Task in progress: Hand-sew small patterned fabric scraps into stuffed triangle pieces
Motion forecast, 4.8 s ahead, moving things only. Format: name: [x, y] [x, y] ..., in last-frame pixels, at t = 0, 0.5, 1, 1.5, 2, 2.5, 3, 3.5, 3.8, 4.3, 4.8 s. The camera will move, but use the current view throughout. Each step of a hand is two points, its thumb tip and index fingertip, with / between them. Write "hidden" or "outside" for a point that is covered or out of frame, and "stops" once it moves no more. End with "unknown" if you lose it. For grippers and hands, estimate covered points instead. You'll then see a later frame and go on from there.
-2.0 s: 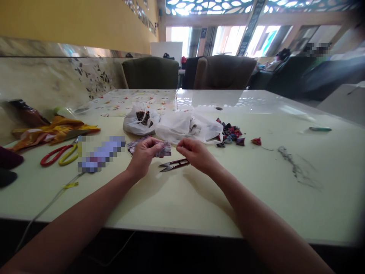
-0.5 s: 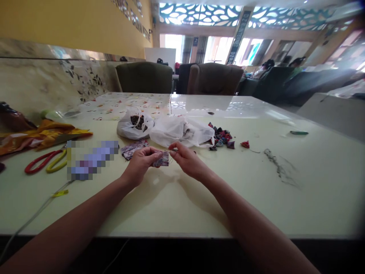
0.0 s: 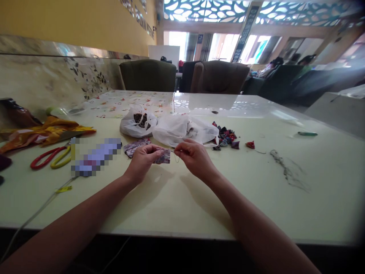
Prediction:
sewing needle with thread: [173, 151] [172, 152] [172, 152] [173, 153] [173, 153] [172, 153] [172, 152] [170, 155] [178, 149] [178, 148] [192, 140]
left hand: [166, 151]/[164, 151] [167, 152]/[166, 152] [167, 151]/[166, 152] [167, 152]/[166, 152] [169, 153]/[166, 154] [168, 152]/[167, 152] [168, 153]/[167, 153] [171, 156]/[169, 157] [165, 149]/[163, 151] [164, 150]/[162, 151] [169, 162]/[168, 164]
right hand: [178, 152]/[176, 155] [177, 153]/[175, 157] [177, 153]/[175, 157] [177, 155]/[170, 155] [177, 155]/[171, 156] [176, 154]/[172, 155] [174, 154]/[171, 155] [171, 155]/[170, 156] [179, 147]/[179, 150] [180, 147]/[179, 149] [166, 160]/[160, 168]

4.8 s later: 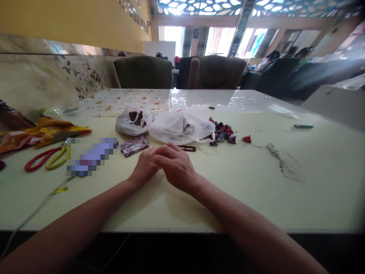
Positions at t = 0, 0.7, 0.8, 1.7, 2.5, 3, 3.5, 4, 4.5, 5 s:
small purple patterned fabric piece: [156, 152] [154, 151] [155, 151] [165, 156] stops
sewing needle with thread: [187, 136] [213, 121] [216, 119] [168, 150] [167, 148] stops
left hand: [165, 158]/[164, 161] [157, 145]/[153, 148] [156, 145]/[152, 148] [166, 149]/[164, 151] [164, 149]/[164, 150] [165, 150]/[164, 151] [166, 150]/[162, 152] [164, 149]/[163, 150] stops
right hand: [162, 157]/[156, 165] [218, 116]/[217, 119] [221, 116]/[219, 119] [167, 150]/[172, 156] [169, 150]/[168, 153] [170, 151]/[167, 152] [170, 151]/[170, 155] [170, 150]/[168, 152] [168, 151]/[169, 153] [169, 149]/[170, 150]

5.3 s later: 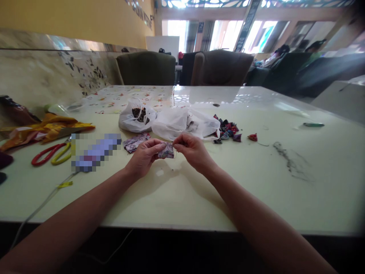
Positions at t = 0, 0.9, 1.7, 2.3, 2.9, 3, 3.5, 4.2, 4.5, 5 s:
sewing needle with thread: [172, 144] [189, 131] [208, 119] [176, 140] [171, 146] stops
right hand: [174, 146]/[175, 148] [191, 125]/[194, 129] [211, 118]/[206, 120] [177, 141]/[177, 145] [173, 147]/[172, 150] [173, 147]/[172, 150] [172, 149]/[171, 150] [173, 150]/[172, 152] [172, 149]/[172, 150] [172, 148]/[171, 147]

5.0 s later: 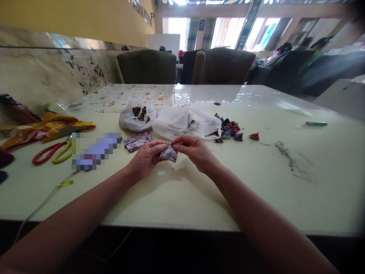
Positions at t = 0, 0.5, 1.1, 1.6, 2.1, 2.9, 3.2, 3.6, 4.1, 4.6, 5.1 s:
sewing needle with thread: [170, 144] [169, 145] [167, 144] [206, 113] [177, 140] [172, 145] [172, 146] [171, 146] [169, 145] stops
left hand: [168, 145]/[169, 145] [172, 148]/[170, 149] [172, 153]/[169, 154] [166, 145]/[164, 147] [167, 144]/[166, 145] [169, 145]/[166, 146] [169, 145]/[166, 146] [170, 146]/[167, 146] [167, 143]/[166, 145] stops
right hand: [172, 146]/[172, 146] [170, 147]/[170, 148] [171, 143]/[174, 149] [205, 118]/[204, 121] [181, 139]/[180, 144] [175, 147]/[172, 150] [176, 147]/[173, 151] [176, 147]/[173, 151] [174, 147]/[168, 148] stops

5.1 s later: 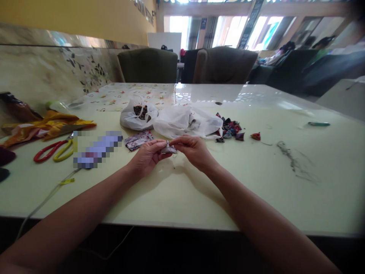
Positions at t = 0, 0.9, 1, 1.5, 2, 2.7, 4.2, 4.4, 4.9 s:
small purple patterned fabric piece: [169, 149] [171, 156] [172, 160] [170, 154] [166, 149] [166, 147] [169, 150] [169, 152] [171, 157]
sewing needle with thread: [169, 143] [189, 130] [192, 128] [207, 118] [175, 141] [172, 146] [181, 146] [192, 131] [231, 109]
left hand: [167, 143]/[168, 144] [176, 152]/[173, 153] [175, 155]/[173, 156] [172, 148]/[170, 151] [167, 142]/[164, 145] [164, 141]/[163, 144] [169, 144]/[167, 146] [170, 145]/[168, 147] [174, 152]/[170, 154]
right hand: [174, 145]/[169, 146] [173, 148]/[171, 153] [170, 147]/[170, 154] [208, 114]/[208, 117] [177, 143]/[178, 146] [174, 149]/[174, 153] [184, 146]/[184, 148] [192, 131]/[196, 133] [226, 109]/[226, 114]

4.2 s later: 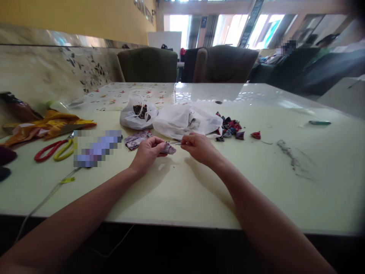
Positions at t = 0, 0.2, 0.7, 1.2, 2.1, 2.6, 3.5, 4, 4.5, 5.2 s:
sewing needle with thread: [180, 145] [192, 130] [230, 108] [172, 145] [170, 147] [173, 148] [172, 150] [172, 148] [172, 148] [187, 132]
left hand: [169, 142]/[166, 145] [170, 144]/[168, 146] [173, 151]/[170, 152] [169, 143]/[167, 145] [167, 139]/[163, 145] [174, 148]/[169, 140] [168, 143]/[166, 145] [170, 145]/[167, 149] [171, 148]/[168, 150] [169, 146]/[167, 148]
right hand: [183, 145]/[184, 147] [191, 129]/[195, 132] [226, 107]/[226, 112] [171, 145]/[174, 148] [170, 144]/[173, 150] [172, 143]/[176, 149] [171, 144]/[174, 150] [172, 144]/[174, 150] [171, 145]/[174, 151] [188, 131]/[188, 136]

